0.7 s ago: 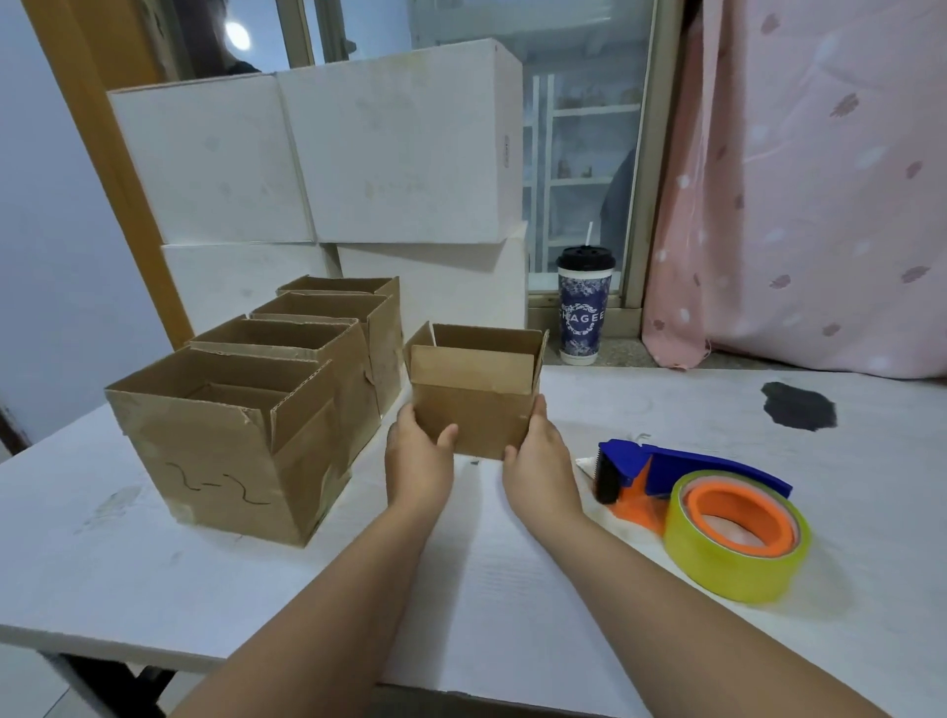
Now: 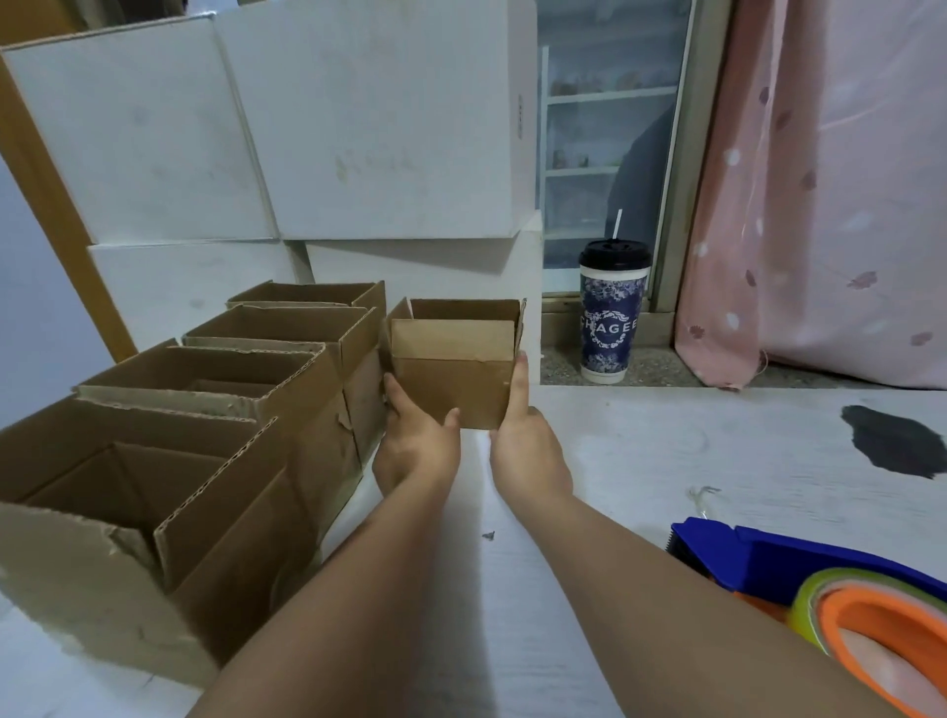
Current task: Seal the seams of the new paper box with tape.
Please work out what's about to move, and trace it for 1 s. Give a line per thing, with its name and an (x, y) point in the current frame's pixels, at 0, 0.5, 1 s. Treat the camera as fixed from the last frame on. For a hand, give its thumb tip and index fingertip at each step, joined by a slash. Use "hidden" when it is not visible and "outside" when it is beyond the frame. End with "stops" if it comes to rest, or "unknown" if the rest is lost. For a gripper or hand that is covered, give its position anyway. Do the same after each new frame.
small open cardboard box: (456, 364) (451, 355) (436, 355)
left hand: (449, 404)/(377, 372) (447, 414)/(442, 381) (440, 410)/(437, 387)
right hand: (502, 425)/(527, 349) (496, 434)/(481, 374) (497, 437)/(467, 384)

